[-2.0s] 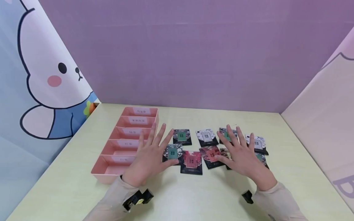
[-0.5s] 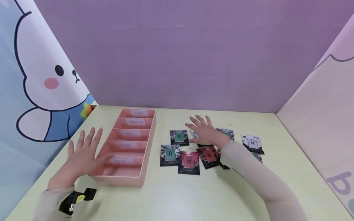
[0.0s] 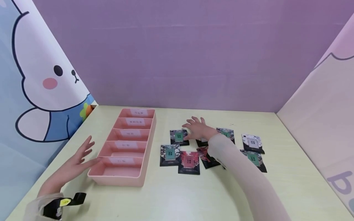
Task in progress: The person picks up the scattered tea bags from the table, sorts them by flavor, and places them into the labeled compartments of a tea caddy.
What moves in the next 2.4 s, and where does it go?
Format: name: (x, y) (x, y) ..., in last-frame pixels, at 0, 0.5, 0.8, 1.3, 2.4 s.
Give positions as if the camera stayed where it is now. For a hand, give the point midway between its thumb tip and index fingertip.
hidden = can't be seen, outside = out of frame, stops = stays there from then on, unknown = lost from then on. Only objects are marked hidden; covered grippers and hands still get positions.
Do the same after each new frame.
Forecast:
green and black tea bag: (179, 138) (179, 138) (179, 136) (179, 133) (175, 125)
left hand: (93, 147) (91, 154) (87, 158) (87, 155) (91, 156)

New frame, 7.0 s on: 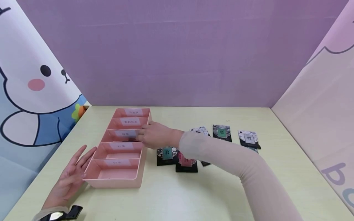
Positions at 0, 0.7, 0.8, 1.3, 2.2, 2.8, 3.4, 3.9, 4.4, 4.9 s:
white and black tea bag: (201, 131) (201, 131) (201, 131) (201, 131) (201, 131) (200, 136) (195, 132) (194, 131) (192, 130) (191, 129)
right hand: (138, 142) (158, 136) (163, 136) (181, 133) (199, 130) (200, 132) (197, 126) (199, 123) (201, 120) (199, 119)

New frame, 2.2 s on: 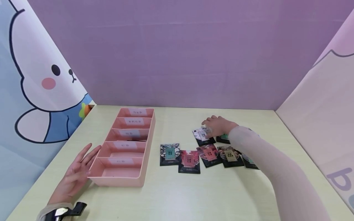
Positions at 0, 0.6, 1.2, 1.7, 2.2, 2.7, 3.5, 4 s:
white and black tea bag: (204, 136) (203, 135) (199, 131) (198, 130) (197, 128) (195, 127) (190, 119) (177, 119)
right hand: (202, 131) (203, 133) (200, 127) (202, 124) (204, 121) (202, 120) (198, 112) (191, 110)

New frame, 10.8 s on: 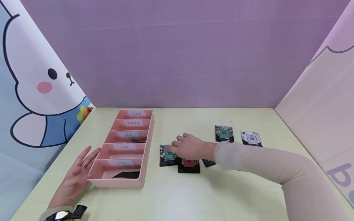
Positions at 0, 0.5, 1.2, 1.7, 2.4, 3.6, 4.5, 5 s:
green and black tea bag: (224, 134) (224, 134) (224, 134) (224, 134) (223, 134) (220, 129) (215, 121) (210, 120)
right hand: (172, 151) (184, 142) (205, 129) (218, 127) (224, 131) (223, 126) (221, 117) (216, 115)

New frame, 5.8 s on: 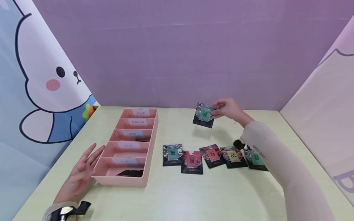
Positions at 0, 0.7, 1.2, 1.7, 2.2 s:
green and black tea bag: (205, 115) (190, 115) (179, 117) (167, 121) (152, 123)
right hand: (210, 110) (194, 110) (183, 112) (171, 115) (156, 117)

